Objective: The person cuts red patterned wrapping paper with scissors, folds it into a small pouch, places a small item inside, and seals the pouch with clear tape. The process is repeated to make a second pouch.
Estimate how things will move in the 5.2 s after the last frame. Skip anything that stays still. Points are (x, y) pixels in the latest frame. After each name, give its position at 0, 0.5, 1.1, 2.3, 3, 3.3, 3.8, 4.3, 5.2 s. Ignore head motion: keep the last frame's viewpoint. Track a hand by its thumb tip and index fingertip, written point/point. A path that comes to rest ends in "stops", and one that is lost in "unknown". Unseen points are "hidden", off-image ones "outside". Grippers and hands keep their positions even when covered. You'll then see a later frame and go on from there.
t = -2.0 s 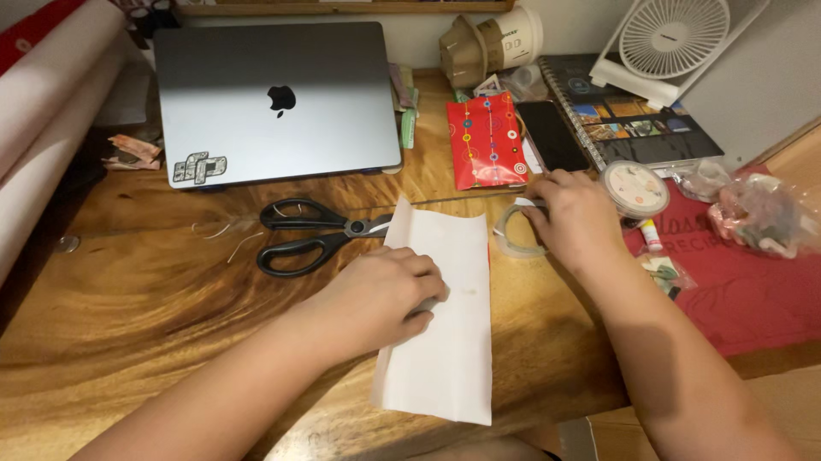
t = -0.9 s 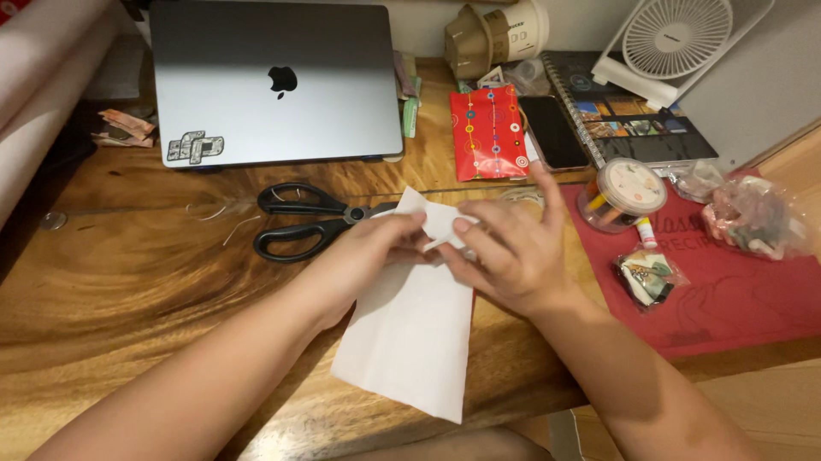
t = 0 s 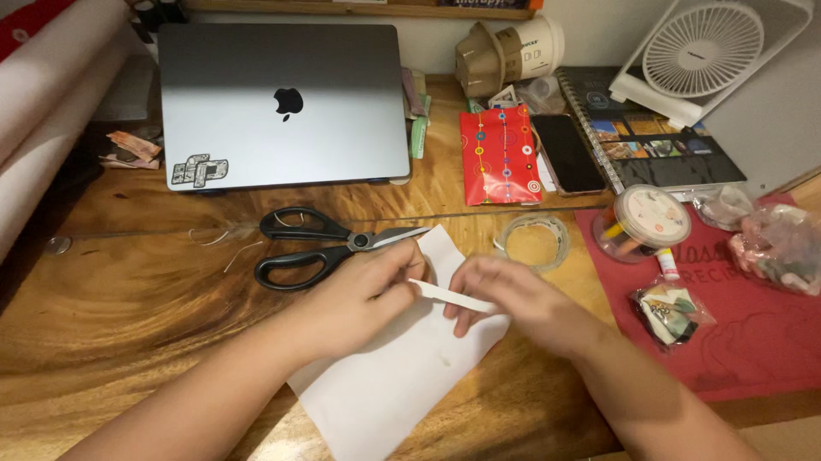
red wrapping paper sheet with white back: (400, 352) (414, 271) stops
black-handled scissors: (346, 243) (346, 243) (358, 241) (463, 277) (479, 280) (480, 278) stops
white strip of double-sided tape: (452, 297) (448, 315) (445, 296) (524, 229) (554, 219) (554, 219) (555, 219) (557, 219) (567, 214)
left hand: (412, 290)/(406, 284) (404, 253)/(419, 244) (306, 269)/(318, 221) (444, 315)/(431, 257) (438, 323)/(455, 249) (443, 320)/(454, 245) (436, 318)/(451, 245) (437, 316)/(451, 244) (426, 314)/(447, 248)
right hand: (468, 279)/(454, 298) (450, 305)/(442, 304) (451, 294)/(454, 297) (542, 234)/(530, 229) (553, 242)/(552, 230) (558, 237)/(556, 224) stops

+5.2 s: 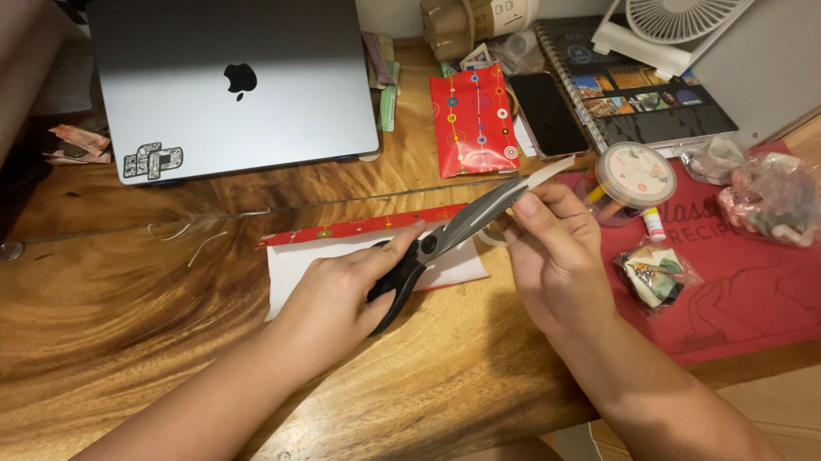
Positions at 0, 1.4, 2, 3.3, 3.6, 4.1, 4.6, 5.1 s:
black-handled scissors: (423, 250) (420, 249) (392, 221) (394, 218) (386, 212) (391, 217) (389, 242) (407, 246)
white strip of double-sided tape: (539, 177) (588, 152) (459, 225) (494, 147) (517, 147) (501, 149) (515, 192) (526, 191)
thin white tape sliver: hidden hidden (432, 256) (433, 244) (425, 238) (431, 260) hidden hidden
left hand: (398, 293)/(415, 222) (409, 297)/(417, 217) (411, 271)/(395, 221) (410, 265)/(397, 223) (405, 262)/(392, 217) (404, 266)/(396, 223) (394, 294)/(388, 237) (397, 285)/(410, 230)
right hand: (530, 202)/(527, 195) (583, 196)/(593, 160) (470, 236)/(467, 244) (455, 245)/(498, 151) (473, 232)/(517, 149) (459, 246)/(503, 152) (544, 205)/(523, 182) (543, 202)/(539, 182)

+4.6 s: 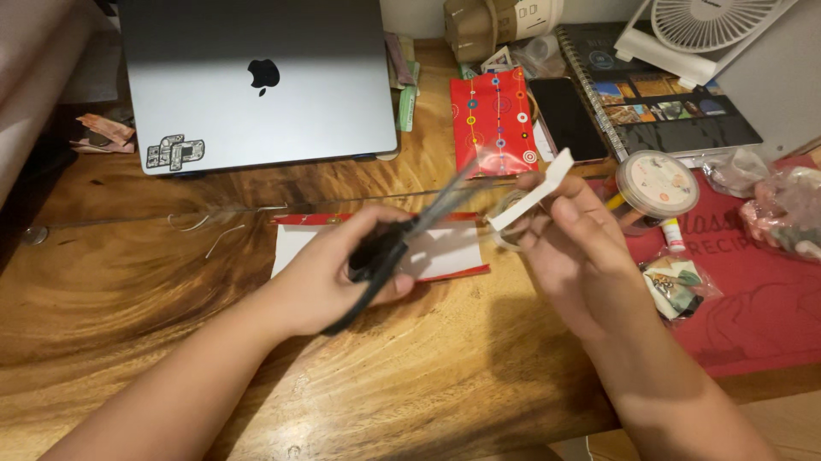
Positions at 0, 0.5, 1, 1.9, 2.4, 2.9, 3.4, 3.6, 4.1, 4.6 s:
black-handled scissors: (407, 238) (426, 243) (428, 246) (430, 243) (430, 246) (433, 249) (421, 240) (394, 215) (413, 226) (404, 214)
white strip of double-sided tape: (536, 193) (548, 192) (550, 190) (557, 184) (562, 183) (569, 181) (604, 165) (520, 209) (475, 224) (556, 183)
left hand: (410, 290)/(406, 233) (414, 281)/(429, 227) (415, 284)/(432, 230) (416, 282)/(432, 230) (413, 285)/(430, 235) (412, 285)/(430, 233) (422, 284)/(425, 225) (421, 258)/(400, 209) (435, 266)/(415, 227) (426, 266)/(411, 227)
right hand: (566, 208)/(545, 184) (565, 204)/(561, 184) (563, 203)/(561, 188) (557, 210)/(558, 203) (555, 208)/(555, 201) (555, 207)/(564, 200) (602, 178)/(604, 178) (518, 233)/(524, 228) (479, 243)/(486, 236) (566, 191)/(570, 185)

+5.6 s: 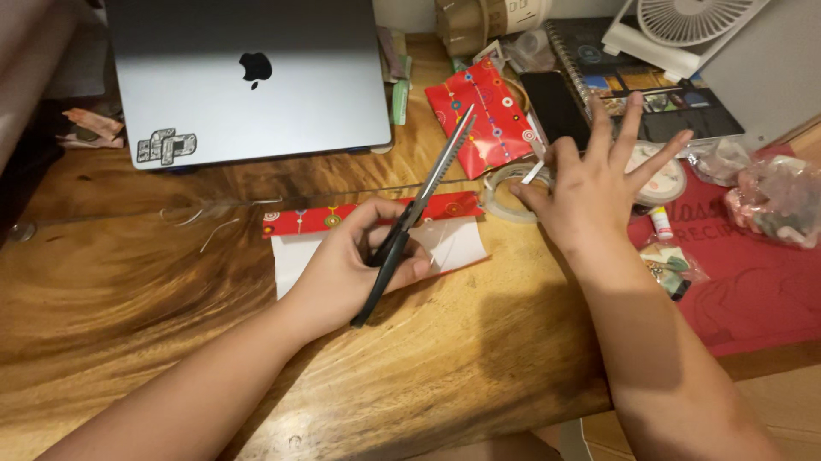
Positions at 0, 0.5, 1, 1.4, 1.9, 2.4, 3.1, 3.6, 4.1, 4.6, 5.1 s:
red wrapping paper sheet with white back: (378, 239) (378, 239) (378, 239) (378, 239) (381, 252) (365, 259) (354, 293) (342, 297) stops
black-handled scissors: (410, 216) (410, 216) (412, 217) (415, 220) (323, 157) (288, 216) (330, 198) (352, 197) (353, 186) stops
white strip of double-sided tape: (534, 172) (550, 144) (563, 161) stops
thin white tape sliver: (441, 241) (441, 242) (443, 245) (441, 246) (379, 189) (327, 244) hidden hidden hidden hidden hidden
thin roll of tape: (517, 192) (525, 187) (538, 189) stops
left hand: (425, 268)/(414, 229) (422, 270)/(413, 229) (423, 271)/(415, 230) (423, 274)/(418, 233) (357, 210)/(352, 173) (320, 255)/(311, 225) (334, 228)/(324, 198) (355, 236)/(349, 203) (348, 228)/(341, 197) (348, 229)/(340, 201) (362, 220)/(334, 189)
right hand: (512, 190)/(553, 165) (547, 163)/(572, 163) (547, 178)/(577, 171) (543, 178)/(591, 127) (457, 266)/(455, 262) (465, 253)/(450, 247) (390, 250)/(383, 194) (373, 292)/(399, 210) (368, 298)/(373, 205) (370, 302)/(370, 209) (369, 306)/(369, 210)

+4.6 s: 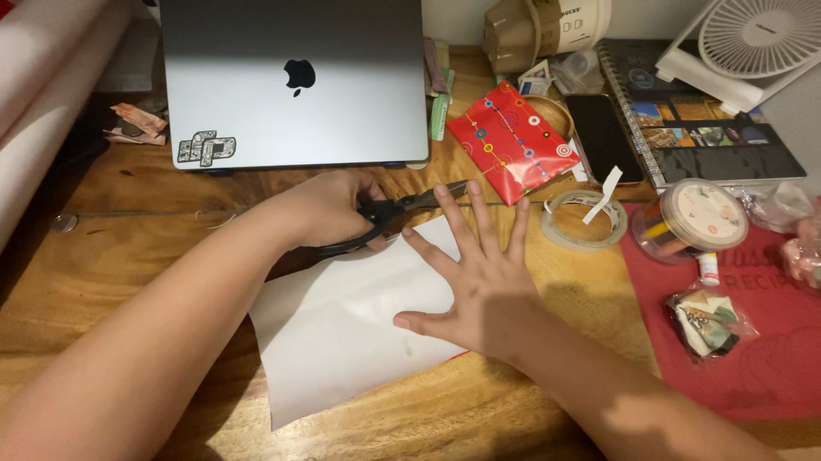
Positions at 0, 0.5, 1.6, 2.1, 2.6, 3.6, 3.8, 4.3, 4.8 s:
red wrapping paper sheet with white back: (367, 323) (367, 323) (364, 340) (372, 343) (418, 255) (411, 267) (414, 268) (409, 276) (384, 275)
black-handled scissors: (395, 207) (393, 207) (368, 152) (447, 105) (417, 214) (398, 249) (404, 240) (400, 245) (428, 266)
thin white tape sliver: hidden hidden hidden hidden (444, 293) (432, 299) (438, 302) (422, 300) hidden
left hand: (382, 249)/(375, 219) (396, 241)/(371, 206) (409, 186)/(378, 157) (463, 148)/(439, 110) (442, 278)/(422, 243) (423, 283)/(409, 258) (421, 295)/(396, 261) (409, 295)/(387, 263) (433, 308)/(406, 272)
right hand: (398, 326)/(406, 231) (397, 330)/(405, 232) (401, 333)/(398, 243) (399, 333)/(403, 241) (437, 295)/(436, 271) (457, 314)/(450, 308) (449, 315)/(447, 311) (465, 311)/(447, 276) (469, 326)/(469, 316)

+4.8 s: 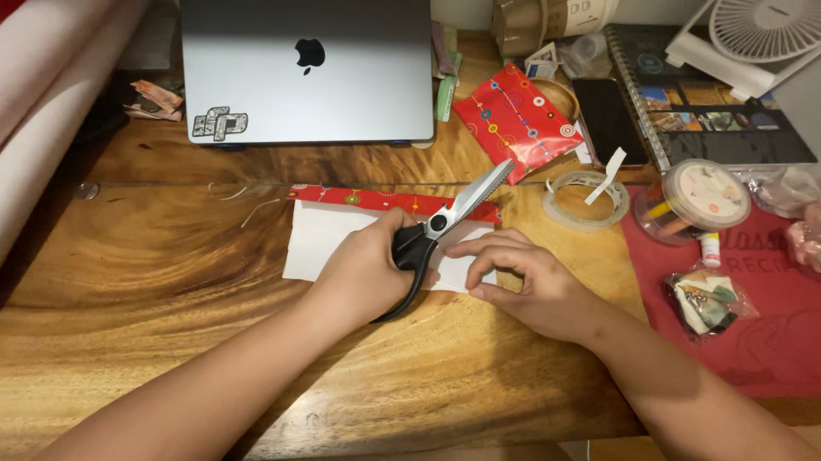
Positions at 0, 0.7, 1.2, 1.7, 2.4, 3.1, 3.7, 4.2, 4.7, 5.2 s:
red wrapping paper sheet with white back: (385, 237) (385, 237) (385, 237) (385, 237) (394, 245) (411, 234) (406, 248) (405, 251) (406, 247) (408, 207)
black-handled scissors: (432, 229) (442, 238) (444, 241) (287, 208) (197, 210) stops
left hand: (437, 277)/(411, 242) (434, 277)/(416, 240) (440, 285)/(418, 233) (297, 251)/(286, 211) (386, 243)/(371, 186) (432, 214)/(423, 200) (439, 219)/(435, 206) (432, 216)/(424, 202) (336, 130)/(320, 133) (371, 164)/(370, 120)
right hand: (473, 295)/(472, 285) (480, 308)/(464, 292) (479, 310)/(466, 295) (481, 313)/(466, 293) (470, 227)/(476, 208) (476, 200)/(461, 201) (463, 217)/(460, 207) (462, 220)/(458, 214) (483, 206)/(472, 202) (485, 202)/(507, 141)

